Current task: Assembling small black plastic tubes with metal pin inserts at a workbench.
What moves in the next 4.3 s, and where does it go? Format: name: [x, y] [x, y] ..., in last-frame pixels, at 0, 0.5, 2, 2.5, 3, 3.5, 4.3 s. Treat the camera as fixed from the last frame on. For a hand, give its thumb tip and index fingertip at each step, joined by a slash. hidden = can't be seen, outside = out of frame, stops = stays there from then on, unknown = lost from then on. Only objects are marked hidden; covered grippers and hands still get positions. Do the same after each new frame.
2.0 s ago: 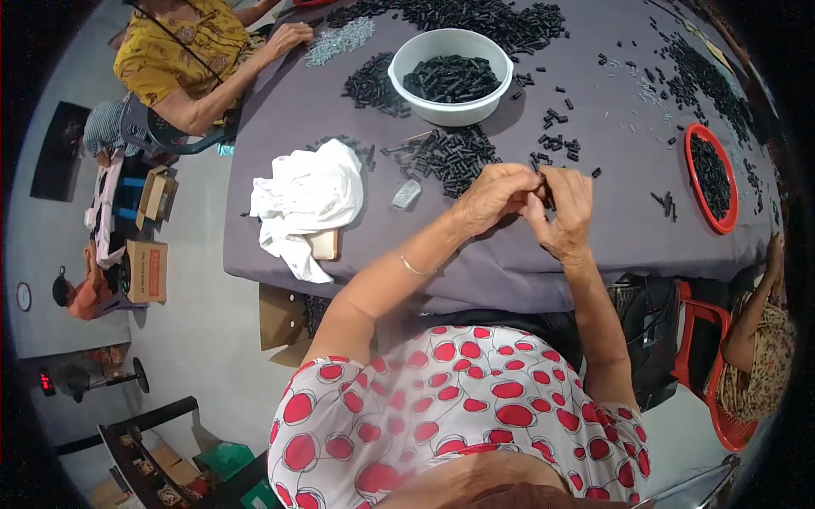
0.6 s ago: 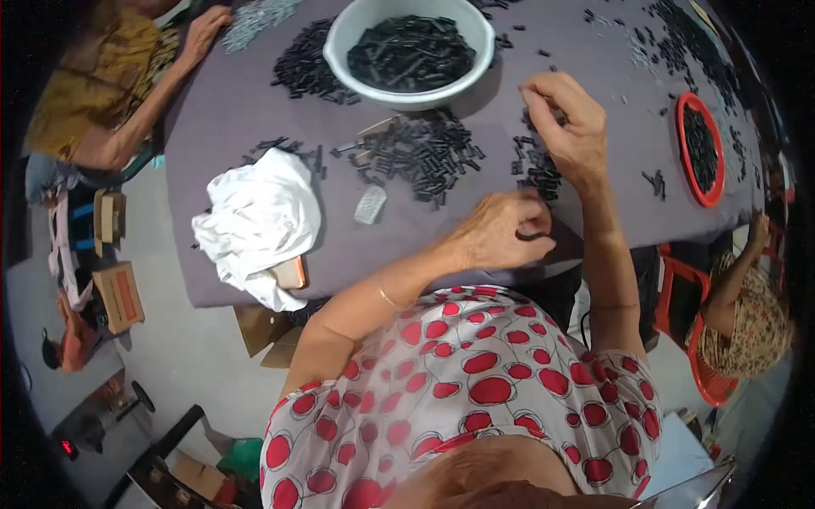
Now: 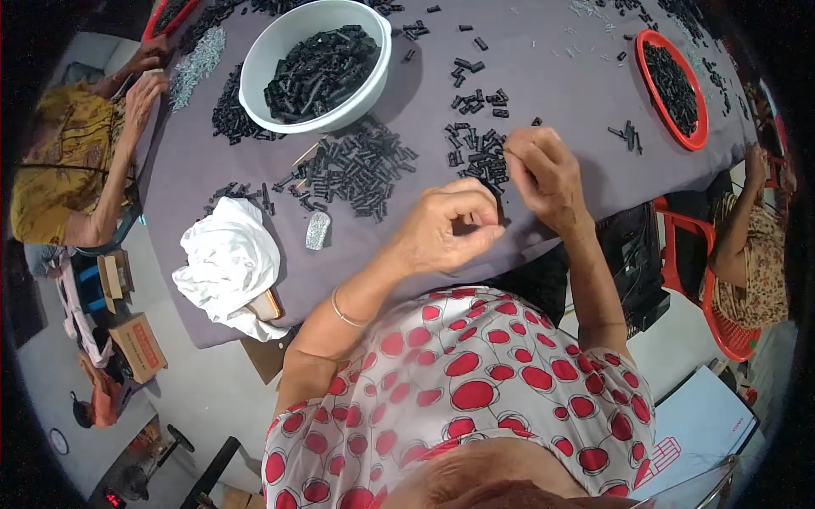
small black plastic tube: hidden hidden [495, 140] [473, 150] [466, 165] [465, 172] [476, 191]
left hand: [493, 230]/[488, 223] [408, 143]/[424, 168] [427, 149]/[441, 152] [438, 155]/[445, 153] [446, 155]/[458, 160] [444, 156]/[460, 164] [464, 190]/[472, 192]
right hand: [513, 156]/[513, 149] [496, 163]/[499, 153] [490, 146]/[485, 136] [480, 161]/[483, 149] [475, 181]/[475, 163] [481, 184]/[486, 164] [536, 157]/[540, 142]

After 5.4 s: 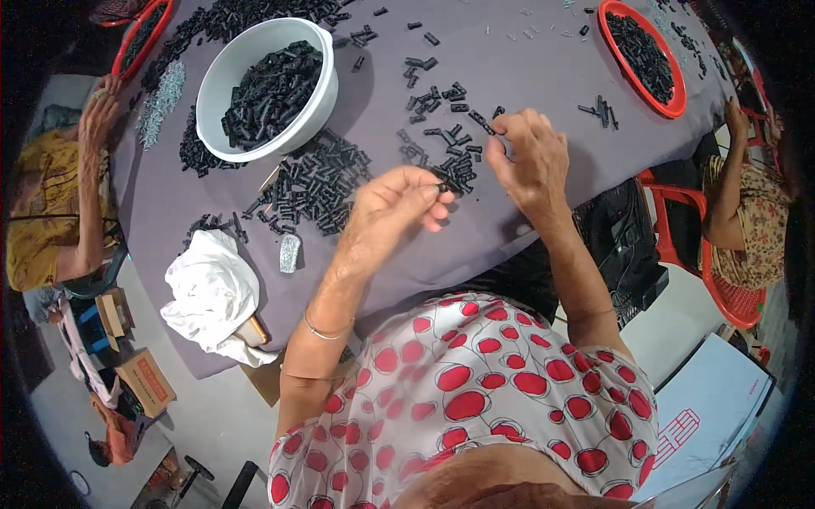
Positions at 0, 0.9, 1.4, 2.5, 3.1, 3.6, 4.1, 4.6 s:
small black plastic tube: [443, 187] [449, 182] [431, 179] hidden [443, 172] [442, 173] [417, 162] [425, 164]
thin black plastic insert: [492, 132] [461, 182] [488, 149] hidden hidden [450, 178] [491, 137] [493, 136]
left hand: [428, 188]/[438, 184] [436, 185]/[439, 182] [417, 180]/[424, 178] [409, 170]/[418, 168] [428, 175]/[435, 172] [431, 175]/[438, 175] [399, 167]/[413, 162] [410, 167]/[420, 162]
right hand: [492, 143]/[498, 128] [475, 187]/[469, 174] [497, 160]/[497, 146] [515, 47]/[517, 45] [467, 172]/[465, 163] [460, 181]/[452, 165] [513, 152]/[516, 138] [494, 148]/[500, 133]

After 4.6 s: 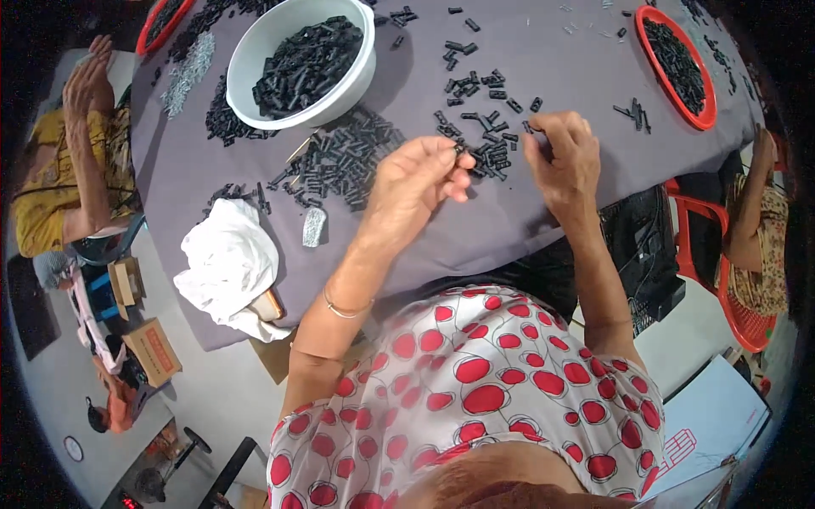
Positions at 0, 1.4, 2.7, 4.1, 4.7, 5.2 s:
small black plastic tube: [458, 149] [479, 162] [479, 163] [462, 153] [464, 160] [465, 159]
thin black plastic insert: [527, 127] [492, 162] [486, 163] hidden hidden hidden
left hand: [443, 151]/[454, 146] [461, 163]/[472, 163] [463, 164]/[469, 161] [443, 153]/[460, 154] [451, 157]/[464, 158] [455, 159]/[463, 163]
right hand: [526, 140]/[534, 125] [498, 168]/[495, 154] [502, 164]/[499, 154] [464, 170]/[466, 141] [461, 176]/[463, 145] [459, 180]/[464, 152]

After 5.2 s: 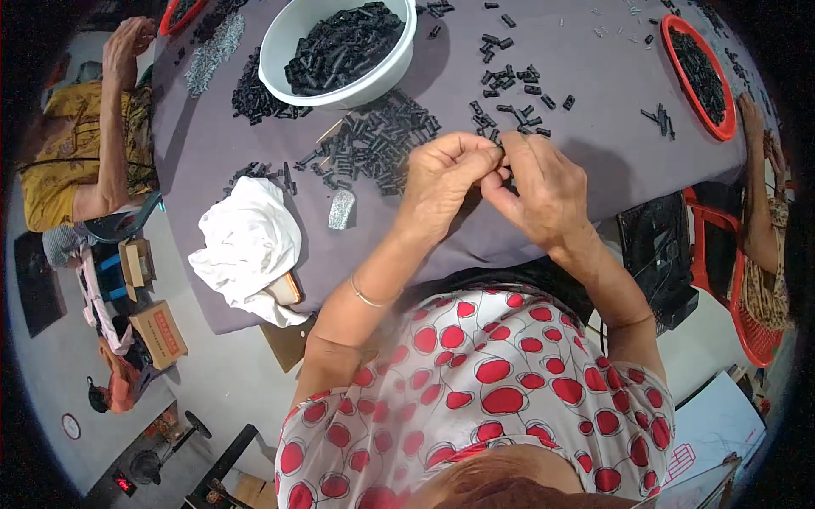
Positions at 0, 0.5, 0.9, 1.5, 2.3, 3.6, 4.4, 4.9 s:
small black plastic tube: [500, 151] [508, 155] [503, 148] [515, 171] [508, 156] hidden hidden hidden
left hand: [491, 150]/[499, 155] [475, 143]/[495, 153] [483, 144]/[496, 153] [504, 161]/[510, 174] [494, 152]/[507, 164] [488, 161]/[497, 167] [493, 166]/[501, 172] [492, 167]/[501, 171]
right hand: [493, 172]/[501, 144] [505, 168]/[517, 147] [504, 161]/[514, 146] [504, 172]/[510, 156] [503, 171]/[511, 148] [573, 37]/[582, 12] [558, 46]/[572, 21] [605, 78]/[602, 55]

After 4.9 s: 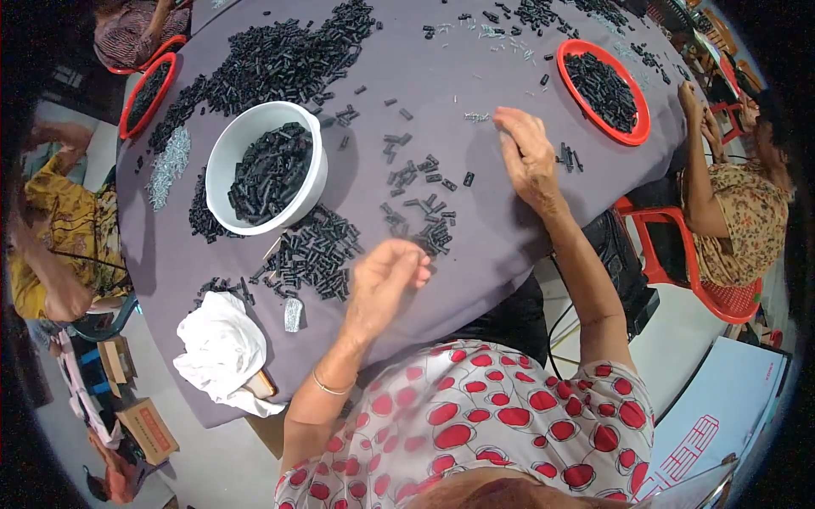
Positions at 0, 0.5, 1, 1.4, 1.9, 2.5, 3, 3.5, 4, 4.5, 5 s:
small bunch of metal pins: [476, 117] [471, 137] [477, 144] [484, 152] stops
right hand: [504, 137]/[497, 116] [488, 165]/[481, 151] [490, 160]/[485, 151] [503, 157]/[500, 150] [494, 149]/[494, 147] [494, 147]/[495, 144] [492, 169]/[493, 163] [495, 166]/[494, 160] [493, 167]/[492, 162] [511, 155]/[510, 149] [479, 133]/[476, 128]

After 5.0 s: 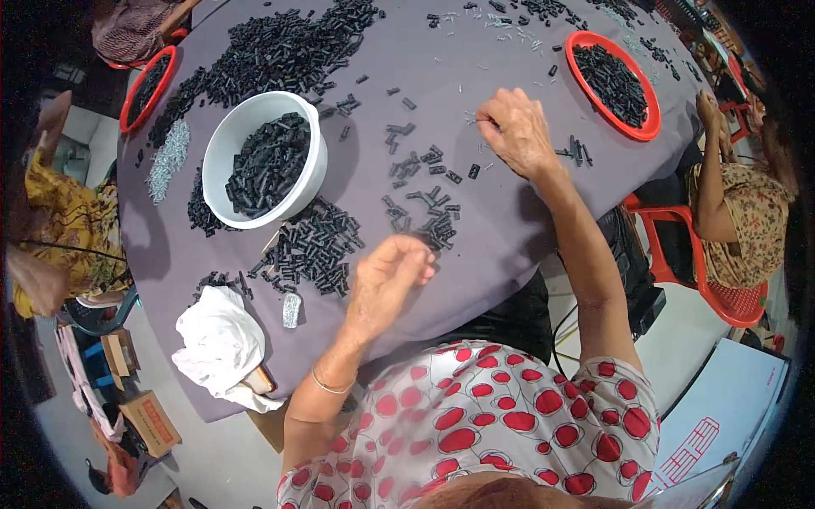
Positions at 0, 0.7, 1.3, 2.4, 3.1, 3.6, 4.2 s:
metal pin: hidden hidden [504, 110] [419, 234] [386, 234] [391, 227] hidden
right hand: [485, 125]/[482, 119] [480, 124]/[479, 120] [512, 118]/[509, 112] [434, 233]/[433, 227] [398, 240]/[399, 236] [410, 221]/[409, 214] [508, 126]/[502, 118]

